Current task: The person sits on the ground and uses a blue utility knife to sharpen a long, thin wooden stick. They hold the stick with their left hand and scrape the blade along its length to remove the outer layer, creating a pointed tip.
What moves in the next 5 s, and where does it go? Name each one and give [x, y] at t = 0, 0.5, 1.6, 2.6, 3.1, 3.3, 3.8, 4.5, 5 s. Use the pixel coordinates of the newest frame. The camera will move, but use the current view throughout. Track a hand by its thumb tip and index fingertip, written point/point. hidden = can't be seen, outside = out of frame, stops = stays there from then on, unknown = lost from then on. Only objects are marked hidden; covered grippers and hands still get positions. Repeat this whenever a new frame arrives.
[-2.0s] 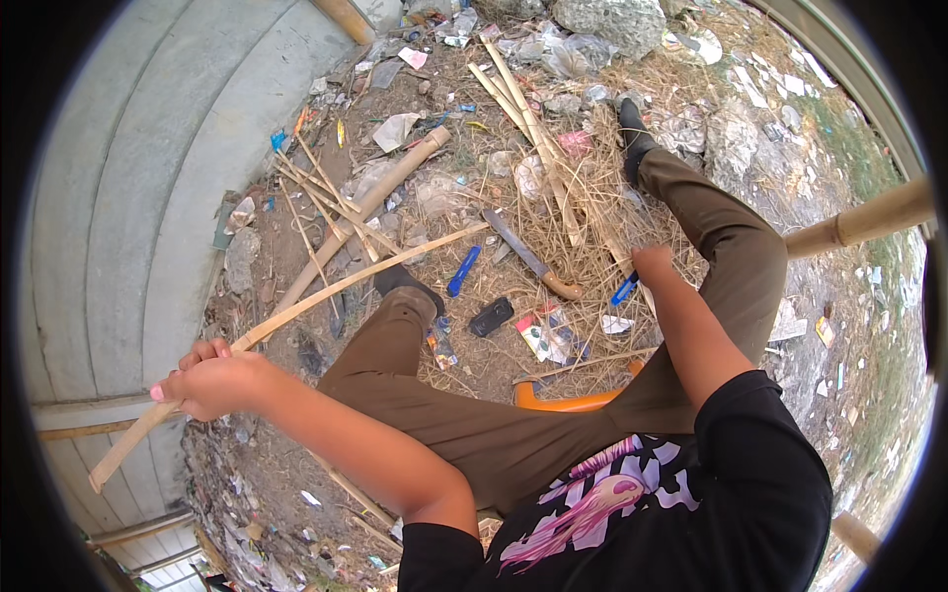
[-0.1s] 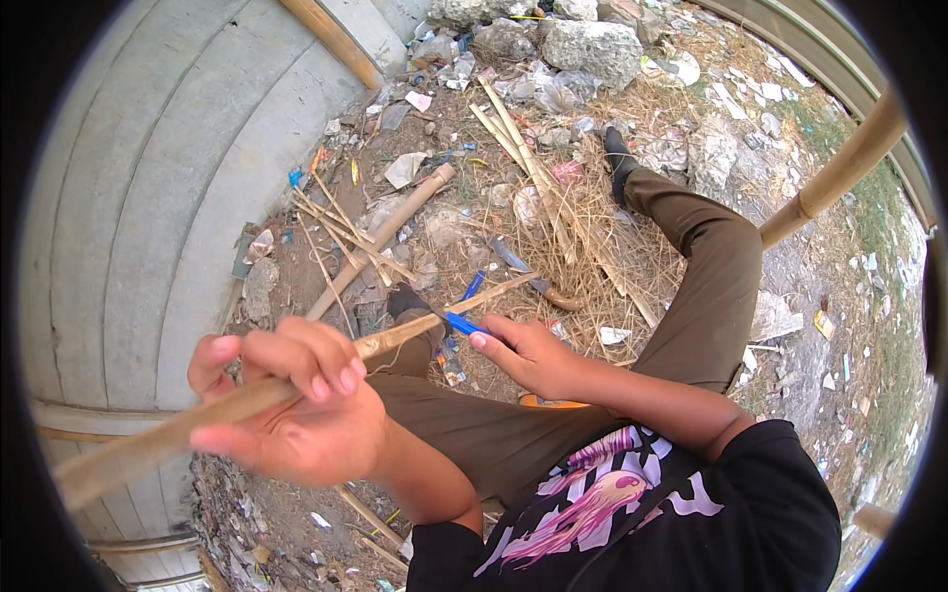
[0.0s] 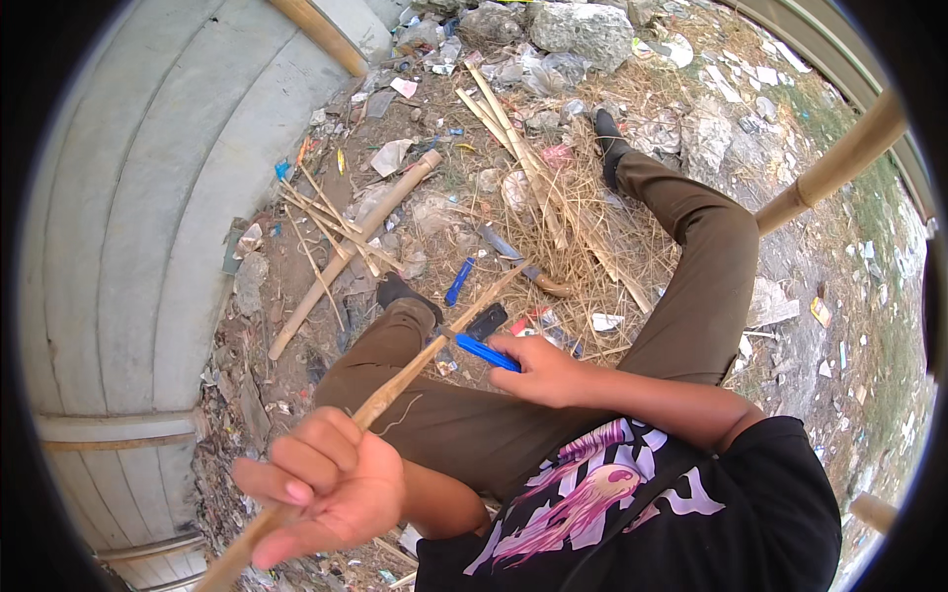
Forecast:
long thin bamboo stick: [400, 380] [509, 421] [507, 410] [491, 399] [489, 402] [480, 400] [475, 392] [483, 388] [467, 383]
blue utility knife: [486, 352] [533, 384] [531, 397] [516, 341] [520, 320] [513, 317] [527, 310] [527, 305] [521, 314]
left hand: [262, 562]/[302, 490] outside/[499, 579] outside/[501, 574] outside/[492, 564] outside/[486, 567] outside/[467, 565] outside/[431, 559] outside/[457, 563] outside/[416, 552]
right hand: [490, 372]/[509, 374] [546, 396]/[564, 395] [549, 400]/[564, 398] [541, 348]/[547, 348] [529, 332]/[547, 327] [531, 326]/[541, 323] [544, 324]/[553, 323] [546, 312]/[554, 314] [540, 322]/[552, 322]

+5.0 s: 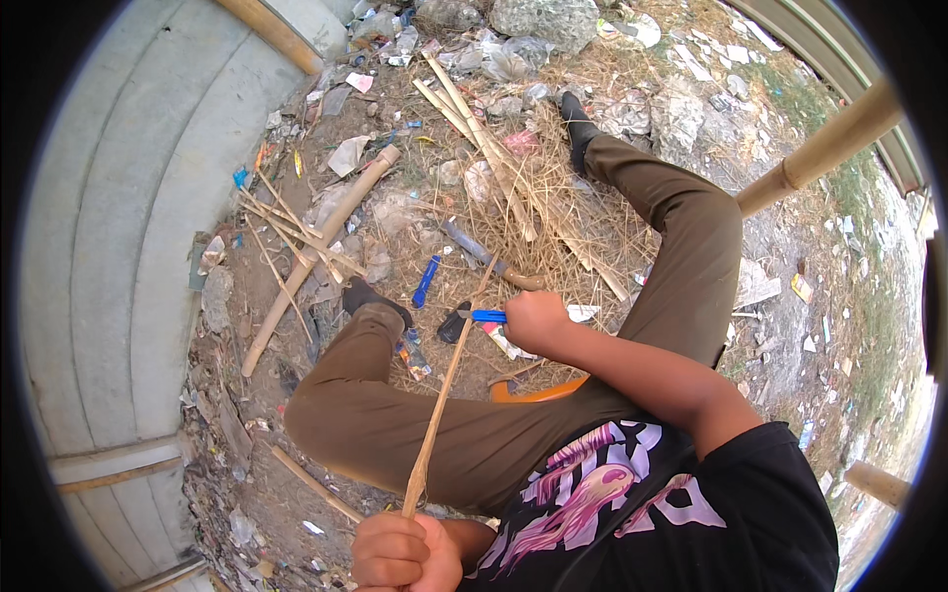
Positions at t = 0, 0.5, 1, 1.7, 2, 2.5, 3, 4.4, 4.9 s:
long thin bamboo stick: [438, 410] [425, 401] [391, 380] [404, 396] [422, 398] [421, 398] [437, 399] [313, 339] [388, 425]
blue utility knife: [492, 315] [507, 285] [477, 297] [490, 300] [496, 282] [498, 276] [508, 262] [485, 231] [470, 326]
left hand: outside/[409, 591] outside outside/[309, 557] outside/[361, 581] outside/[390, 590] outside/[401, 585] outside/[412, 583] [160, 526]/[214, 456] outside/[374, 571]
right hand: [513, 323]/[525, 321] [517, 302]/[526, 304] [499, 307]/[501, 308] [506, 314]/[517, 310] [515, 296]/[519, 294] [518, 282]/[520, 283] [517, 274]/[530, 269] [483, 237]/[500, 271] [474, 346]/[502, 350]

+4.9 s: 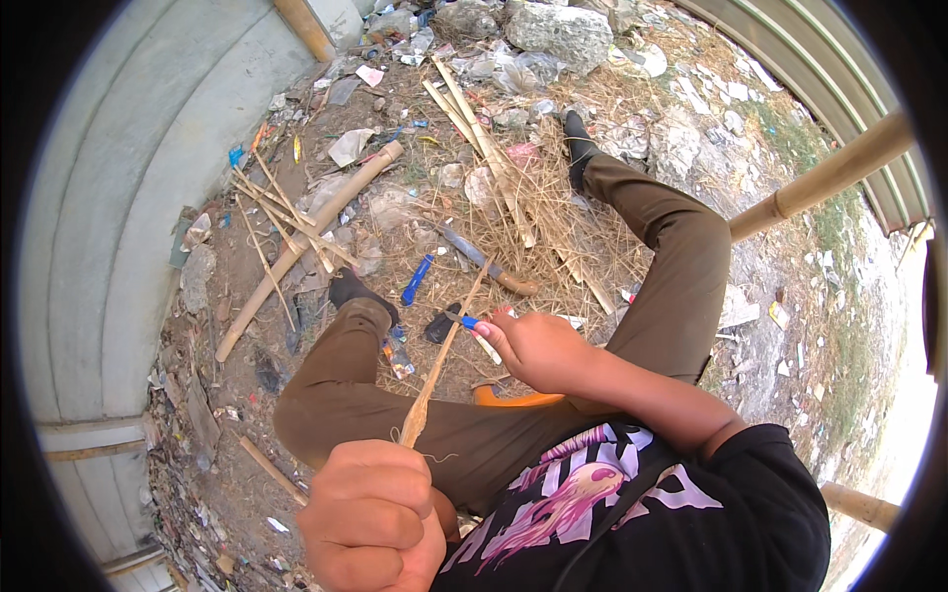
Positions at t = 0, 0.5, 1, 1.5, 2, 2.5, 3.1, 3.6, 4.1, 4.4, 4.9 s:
long thin bamboo stick: [422, 403] [425, 391] [416, 385] [423, 381] [406, 383] [430, 380] [431, 384] [443, 389] [429, 409] [414, 432] [424, 426]
blue utility knife: [472, 323] [458, 367] [449, 342] [449, 346] [441, 353] [471, 313] [468, 319] [468, 353] [465, 366] [463, 363] [469, 335]
left hand: outside/[399, 564] outside/[388, 553] outside/[359, 560] outside/[366, 567] outside/[334, 554] outside/[365, 566] outside/[405, 578] outside/[431, 582] outside/[420, 572] outside/[410, 541] outside/[420, 543]
right hand: [477, 342]/[501, 349] [473, 363]/[495, 378] [457, 352]/[477, 366] [462, 353]/[484, 364] [449, 361]/[470, 367] [470, 321]/[496, 345] [473, 336]/[495, 354] [483, 352]/[510, 367] [481, 372]/[497, 376] [481, 366]/[496, 371] [482, 353]/[503, 361]

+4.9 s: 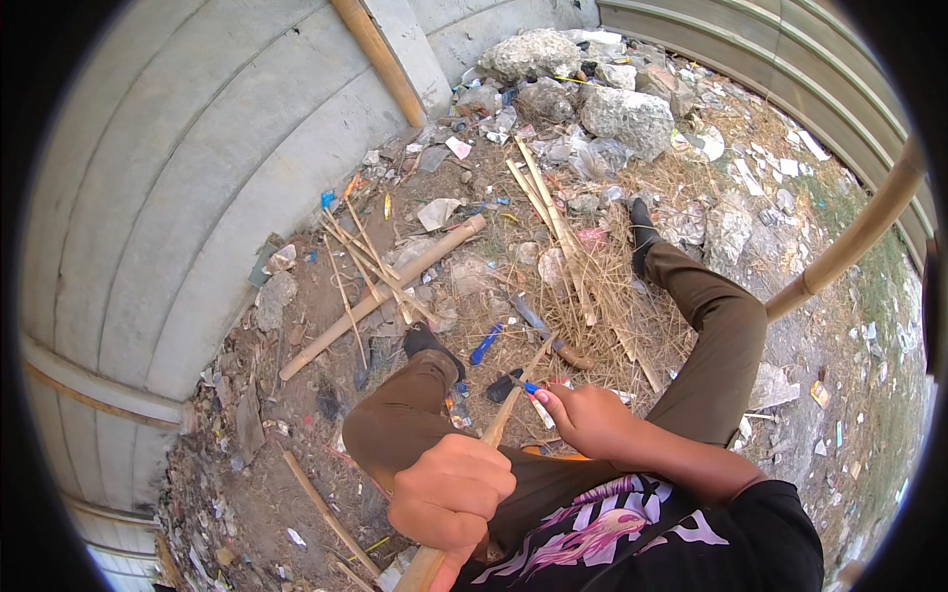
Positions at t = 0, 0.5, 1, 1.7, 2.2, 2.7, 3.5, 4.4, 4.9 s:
long thin bamboo stick: [495, 429] [496, 431] [505, 432] [493, 421] [468, 415] [479, 408] [457, 392] [453, 396] [418, 487]
blue utility knife: [532, 389] [521, 401] [540, 378] [540, 359] [558, 339] [552, 350] [536, 348] [559, 345] [531, 356]
left hand: outside/[467, 524] [386, 587]/[446, 514] outside/[459, 520] outside/[443, 519] [349, 587]/[404, 515] outside/[395, 529] [312, 556]/[379, 508] [305, 526]/[355, 501] outside
right hand: [540, 404]/[556, 416] [537, 406]/[545, 420] [548, 384]/[561, 407] [548, 363]/[565, 384] [562, 344]/[570, 361] [554, 351]/[569, 368] [542, 350]/[559, 369] [562, 338]/[574, 354] [513, 361]/[525, 385]

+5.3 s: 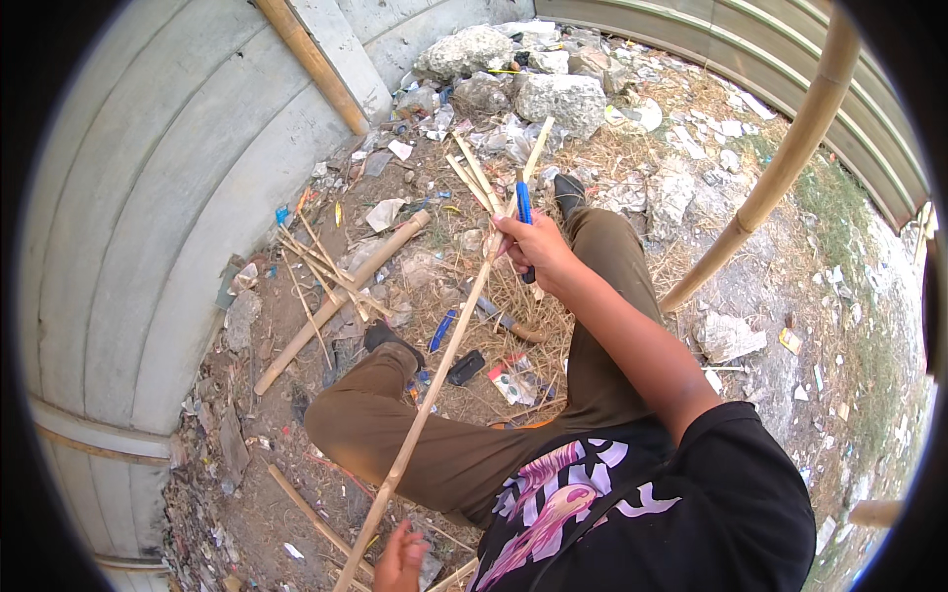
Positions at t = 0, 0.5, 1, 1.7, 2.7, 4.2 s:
long thin bamboo stick: [440, 377] [479, 357] [462, 306] [456, 321] [466, 308] [489, 306]
blue utility knife: [524, 212] [508, 186] [483, 286] [484, 312] [487, 268] [504, 219]
left hand: [390, 549]/[397, 531] [476, 434]/[449, 407] [465, 333]/[476, 347] [458, 337]/[471, 350] [473, 342]/[485, 357] [492, 347]/[504, 365]
right hand: [494, 221]/[503, 238] [484, 197]/[492, 212] [477, 290]/[489, 286] [470, 287]/[491, 297] [484, 260]/[499, 265] [511, 213]/[526, 226]

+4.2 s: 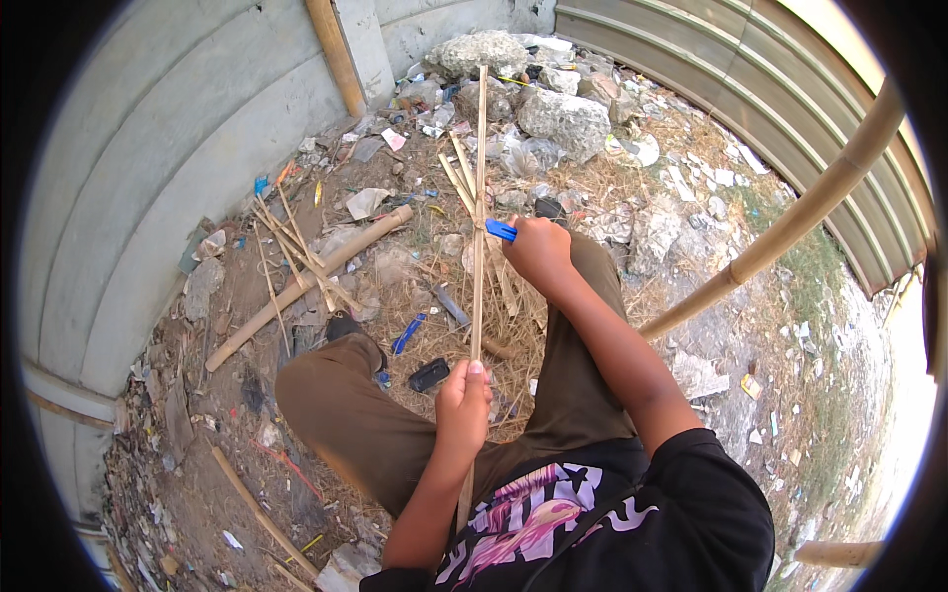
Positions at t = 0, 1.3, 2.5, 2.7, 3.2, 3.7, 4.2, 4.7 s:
long thin bamboo stick: [477, 318] [465, 317] [483, 317] [507, 318] [503, 301] [510, 302] [513, 297] [526, 293]
blue utility knife: [501, 229] [486, 308] [527, 271] [562, 233] [539, 338] [527, 357] [530, 351] [558, 279]
left hand: [474, 361]/[483, 380] [458, 352]/[470, 377] [480, 354]/[482, 357] [475, 359]/[490, 357] [488, 383]/[496, 410] [490, 391]/[497, 419] [492, 393]/[504, 421] [501, 395]/[508, 425]
right hand: [509, 225]/[521, 241] [480, 283]/[496, 302] [502, 274]/[492, 301] [523, 239]/[514, 255] [522, 332]/[541, 347] [527, 328]/[543, 348] [541, 306]/[552, 328] [569, 241]/[576, 262]

